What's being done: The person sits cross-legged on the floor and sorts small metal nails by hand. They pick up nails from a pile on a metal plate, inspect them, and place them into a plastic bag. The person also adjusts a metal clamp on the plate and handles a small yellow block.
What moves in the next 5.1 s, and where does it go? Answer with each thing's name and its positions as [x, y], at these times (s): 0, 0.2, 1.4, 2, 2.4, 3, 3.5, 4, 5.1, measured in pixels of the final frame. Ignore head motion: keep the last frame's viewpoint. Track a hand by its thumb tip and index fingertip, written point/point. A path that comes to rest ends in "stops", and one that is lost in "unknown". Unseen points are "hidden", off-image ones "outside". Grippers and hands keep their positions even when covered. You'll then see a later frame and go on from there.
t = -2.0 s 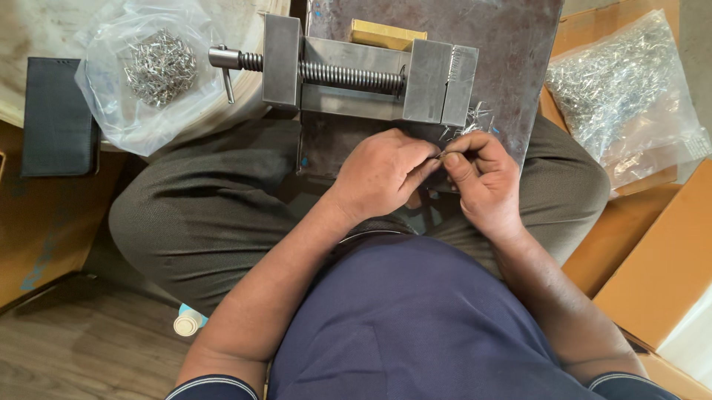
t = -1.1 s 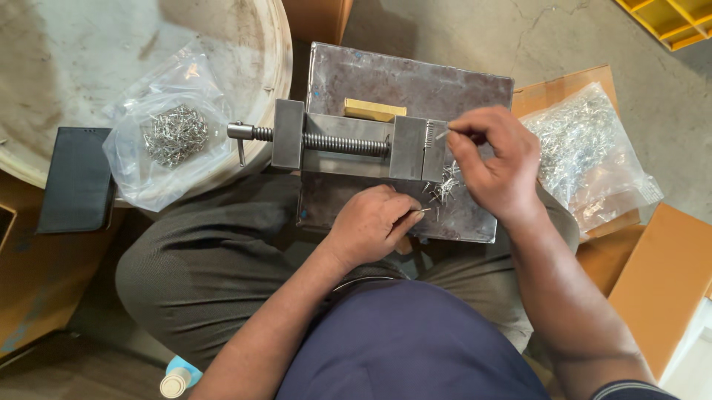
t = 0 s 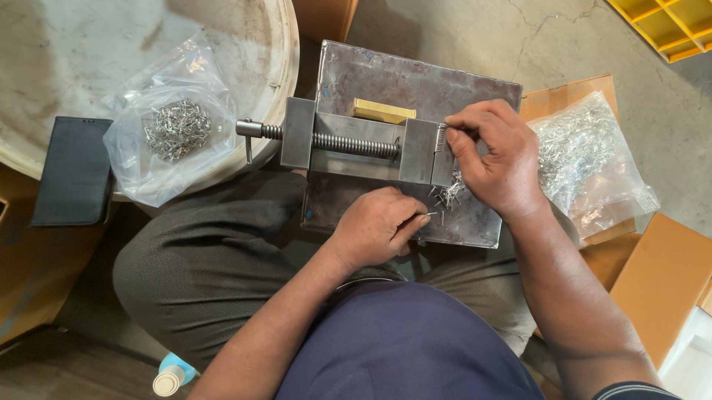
small metal nail: [432, 213] [431, 213] [428, 212] [432, 224] [427, 215] [468, 144] [452, 125] [451, 126] hidden
left hand: [426, 220]/[421, 217] [425, 220]/[421, 214] [414, 229]/[425, 215] [428, 225]/[423, 212] [422, 219]/[418, 219] [429, 166]/[430, 86] [424, 42]/[445, 41] [424, 42]/[441, 36] [420, 75]/[434, 87]
right hand: [453, 130]/[455, 122] [472, 137]/[473, 129] [422, 206]/[430, 202] [431, 223]/[439, 218] [426, 216]/[430, 204] [479, 147]/[484, 142] [463, 126]/[464, 120] [462, 130]/[458, 119] [447, 215]/[451, 210]

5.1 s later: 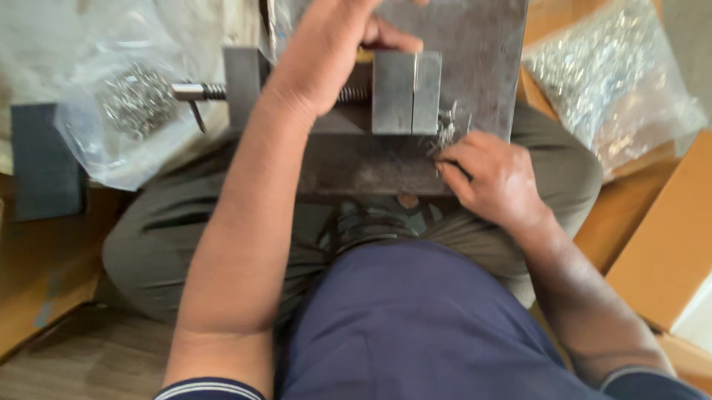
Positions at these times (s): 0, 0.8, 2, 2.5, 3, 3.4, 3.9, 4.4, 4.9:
small metal nail: [437, 164] outside [425, 44] stops
left hand: outside/[404, 4] [433, 18]/[440, 27] outside outside outside outside outside outside outside
right hand: [441, 166]/[445, 159] outside [440, 42]/[440, 33] [442, 47]/[439, 36] [437, 46]/[434, 35] [434, 48]/[430, 39] [438, 51]/[431, 33] [441, 53]/[432, 39] [442, 52]/[432, 39]

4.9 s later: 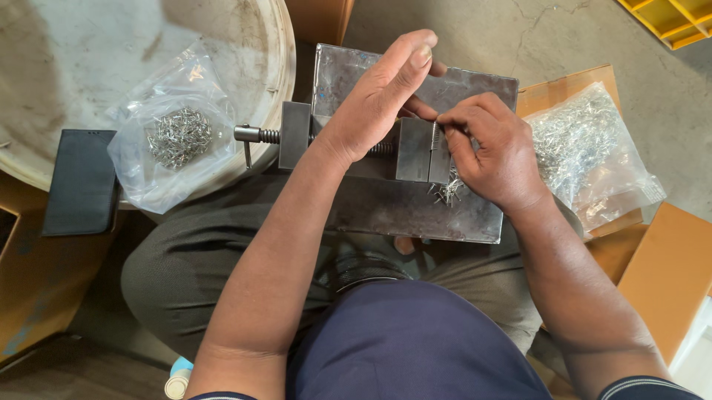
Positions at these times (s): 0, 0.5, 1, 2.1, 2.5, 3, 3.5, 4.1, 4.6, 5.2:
left hand: [417, 55]/[438, 33] [415, 53]/[436, 35] [420, 49]/[436, 38] [380, 193]/[375, 183] [383, 204]/[379, 192] [403, 243]/[394, 228] [373, 260]/[371, 236] [264, 244]/[262, 244] [431, 219]/[424, 210] [432, 220]/[424, 206]
right hand: [451, 127]/[444, 117] [448, 128]/[440, 118] [467, 127]/[467, 112] [486, 193]/[493, 180] [475, 192]/[482, 179] [461, 200]/[470, 184] [478, 172]/[480, 169] [456, 180]/[458, 175] [472, 192]/[472, 180] [452, 197]/[453, 188]

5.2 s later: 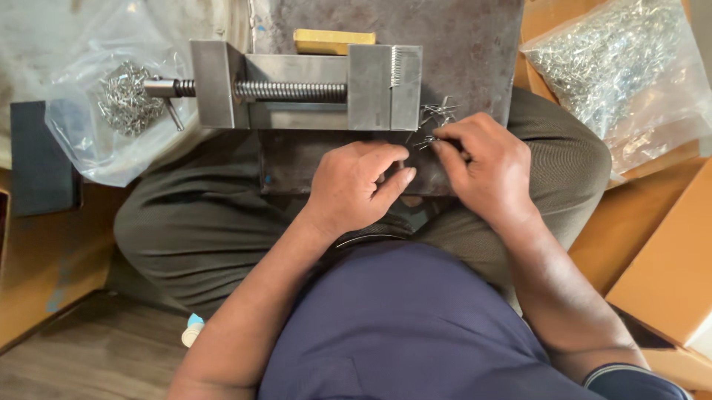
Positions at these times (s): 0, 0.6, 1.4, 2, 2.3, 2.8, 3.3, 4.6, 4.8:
small metal nail: hidden hidden [422, 146] [414, 159] [411, 156] [410, 160] [406, 161] [401, 161] [400, 168]
left hand: [411, 174]/[402, 158] [405, 176]/[398, 160] [419, 178]/[406, 153] [408, 172]/[403, 170] [404, 165]/[402, 158] [403, 166]/[395, 167] [393, 164]/[389, 165] [393, 170]/[396, 173] [394, 178]/[396, 182]
right hand: [438, 144]/[439, 133] [440, 143]/[442, 125] [421, 128]/[428, 124] [412, 152]/[411, 144] [428, 147]/[422, 144] [420, 149]/[415, 154] [409, 168]/[413, 163] [407, 167]/[404, 152] [407, 170]/[406, 160]

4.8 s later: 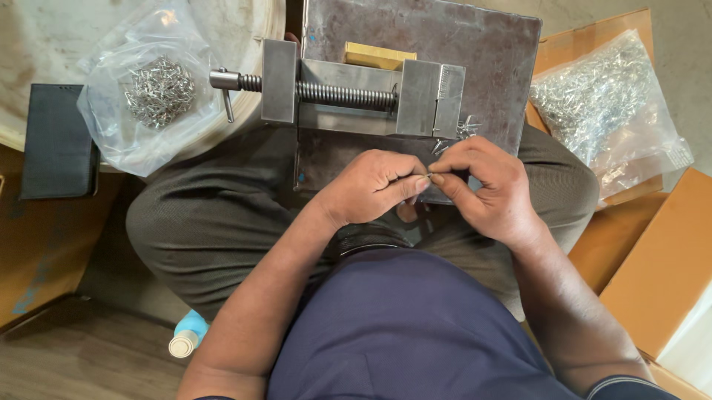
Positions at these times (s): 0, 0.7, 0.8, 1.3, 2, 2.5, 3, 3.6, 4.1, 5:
small metal nail: [428, 174] [443, 123] [440, 127] [437, 130] [437, 130] [437, 130] hidden hidden hidden hidden
small metal nail: hidden hidden hidden hidden [448, 164] [447, 177] [432, 175] [445, 129] [441, 124] [433, 124]
left hand: [426, 183]/[424, 188] [427, 180]/[430, 153] [427, 179]/[430, 152] [423, 178]/[421, 167] [426, 177]/[418, 172] [435, 187]/[436, 163] [427, 177]/[422, 180] [430, 185]/[427, 168] stops
right hand: [439, 176]/[440, 167] [455, 125]/[459, 119] [450, 129]/[454, 120] [479, 137]/[482, 131] [455, 169]/[457, 162] [463, 173]/[462, 170] [441, 180]/[443, 169] [467, 132]/[471, 126] [454, 129]/[455, 119] [445, 165]/[453, 161]

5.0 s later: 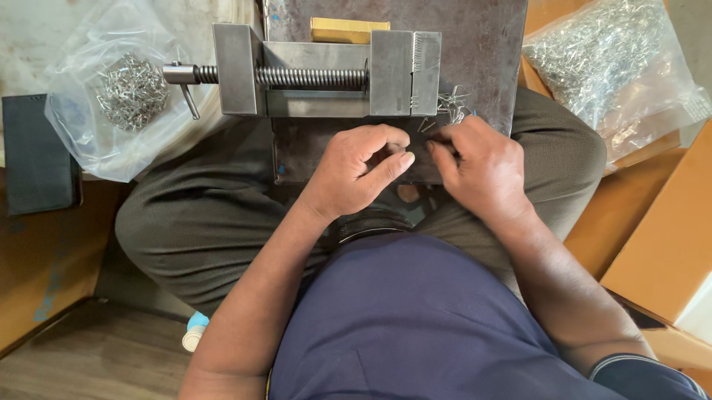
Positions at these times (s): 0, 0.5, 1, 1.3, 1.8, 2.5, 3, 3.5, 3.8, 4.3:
small metal nail: hidden [439, 127] [423, 127] [418, 152] [416, 159] [422, 92] [418, 98] [412, 96] hidden hidden
left hand: [409, 158]/[403, 148] [407, 161]/[403, 148] [410, 161]/[408, 143] [412, 165]/[410, 148] [410, 169]/[409, 164] [408, 166]/[408, 142] [410, 165]/[409, 143] [405, 163]/[403, 144] [410, 164]/[406, 145] [413, 165]/[409, 145]
right hand: [431, 143]/[439, 138] [442, 133]/[448, 130] [430, 140]/[439, 139] [432, 146]/[428, 154] [422, 166]/[427, 158] [430, 95]/[435, 89] [426, 106]/[427, 93] [499, 105]/[502, 98] [472, 136]/[476, 126] [464, 135]/[467, 129]

